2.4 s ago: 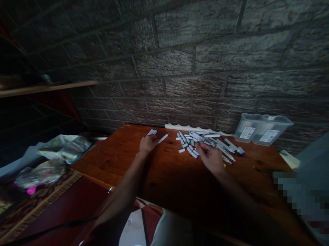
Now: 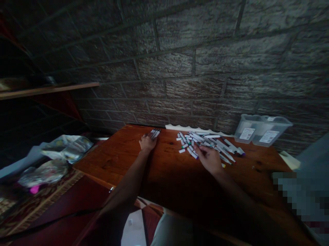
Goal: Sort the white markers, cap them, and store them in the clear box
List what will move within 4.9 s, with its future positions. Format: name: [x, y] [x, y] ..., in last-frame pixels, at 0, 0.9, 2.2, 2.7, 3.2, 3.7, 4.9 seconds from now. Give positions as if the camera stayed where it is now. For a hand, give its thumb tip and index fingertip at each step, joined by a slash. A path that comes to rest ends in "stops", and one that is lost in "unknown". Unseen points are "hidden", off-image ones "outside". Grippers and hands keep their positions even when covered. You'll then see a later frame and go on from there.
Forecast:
white marker: hidden hidden hidden [211, 144] [188, 142] [185, 144] [161, 137]
left hand: [156, 137]/[152, 133] [154, 137]/[152, 133] [171, 138]/[172, 138] [176, 145]/[176, 147] [183, 146]/[185, 147] [183, 144]/[184, 144] [160, 139]/[157, 138]
right hand: [195, 147]/[195, 154] [199, 145]/[199, 152] [209, 150]/[207, 149] [210, 152]/[209, 151] [194, 146]/[194, 145] [190, 149]/[189, 148] [195, 148]/[194, 151]

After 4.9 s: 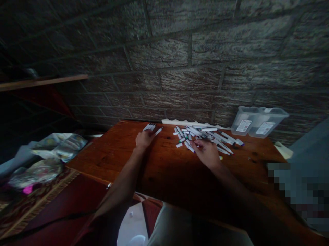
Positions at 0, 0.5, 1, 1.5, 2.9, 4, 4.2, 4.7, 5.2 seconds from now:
left hand: [156, 135]/[153, 134] [154, 134]/[153, 134] [152, 134]/[150, 134] [155, 134]/[142, 127] [136, 126]/[135, 125] [152, 127]/[153, 126] [155, 128]/[156, 126] [158, 128]/[159, 127] [159, 128]/[160, 127]
right hand: [192, 143]/[191, 146] [191, 143]/[191, 147] [191, 144]/[191, 147] [192, 144]/[191, 147] [191, 145]/[191, 149] [209, 140]/[208, 138] [203, 139]/[202, 136] [198, 140]/[197, 138] [201, 141]/[202, 141]

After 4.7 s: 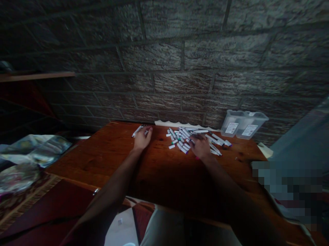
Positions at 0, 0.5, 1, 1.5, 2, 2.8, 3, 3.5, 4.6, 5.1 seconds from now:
white marker: hidden [196, 138] [176, 133] [164, 133] [160, 138] [153, 137] [157, 136] [153, 136] [149, 132] [149, 131]
left hand: [151, 128]/[151, 127] [152, 129]/[153, 128] [171, 135]/[173, 135] [165, 131]/[165, 134] [161, 139]/[162, 136] [157, 138]/[158, 135] [156, 138]/[156, 137] [152, 138]/[151, 138] [146, 135]/[143, 134] [146, 135]/[145, 133]
right hand: [190, 141]/[189, 139] [193, 142]/[194, 141] [183, 140]/[184, 137] [181, 142]/[183, 137] [184, 142]/[185, 140] [185, 142]/[184, 145] [184, 141]/[184, 145] stops

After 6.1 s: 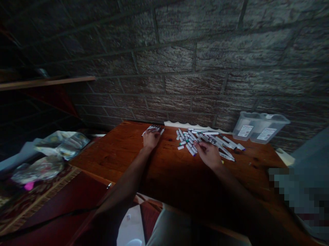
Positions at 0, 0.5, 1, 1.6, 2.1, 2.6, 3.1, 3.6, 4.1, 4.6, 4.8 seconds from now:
left hand: [159, 134]/[160, 134] [161, 135]/[160, 135] [156, 134]/[154, 132] [155, 135]/[155, 135] [137, 128]/[138, 128] [161, 133]/[162, 132] [171, 136]/[172, 135] [172, 136]/[173, 135] [172, 136]/[173, 136] [173, 135]/[173, 134] [177, 137]/[177, 135]
right hand: [195, 143]/[195, 149] [196, 143]/[195, 149] [196, 143]/[195, 149] [195, 143]/[195, 149] [195, 144]/[195, 149] [200, 144]/[198, 141] [198, 143]/[197, 143] [193, 143]/[194, 146] [199, 142]/[199, 145] [201, 141]/[199, 140] [198, 139]/[200, 138]

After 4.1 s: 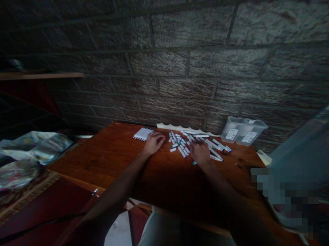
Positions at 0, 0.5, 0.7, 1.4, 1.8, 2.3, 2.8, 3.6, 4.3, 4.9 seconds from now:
white marker: hidden [190, 142] [190, 143] [181, 141] [178, 141] [162, 134] [161, 141] [153, 135] [158, 137] [161, 138]
left hand: [165, 138]/[166, 138] [165, 137]/[166, 137] [170, 139]/[169, 137] [178, 146]/[180, 145] [179, 146]/[179, 145] [162, 132]/[162, 134] [161, 143]/[160, 140] [151, 137]/[152, 136] [156, 140]/[157, 138] [158, 141]/[160, 139]
right hand: [191, 145]/[190, 147] [193, 143]/[191, 142] [190, 141]/[191, 140] [185, 144]/[191, 147] [183, 146]/[189, 149] stops

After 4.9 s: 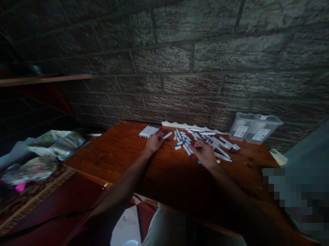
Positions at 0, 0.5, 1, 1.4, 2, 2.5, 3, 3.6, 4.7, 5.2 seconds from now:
white marker: [166, 136] [161, 135] [159, 133] [158, 132] [156, 133] [156, 133] [156, 133] [156, 133] [156, 133] hidden
left hand: [163, 139]/[165, 136] [157, 138]/[159, 136] [155, 135]/[155, 136] [155, 134]/[154, 134] [141, 127]/[141, 127] [154, 132]/[155, 132] [158, 131]/[159, 125] [161, 130]/[161, 134] [148, 125]/[150, 126] [164, 131]/[164, 130]
right hand: [190, 145]/[194, 149] [190, 146]/[194, 149] [190, 145]/[194, 148] [191, 145]/[195, 148] [192, 145]/[195, 148] [199, 141]/[201, 142] [220, 142]/[219, 143] [219, 157]/[218, 157] [203, 137]/[205, 138] [202, 138]/[205, 139]

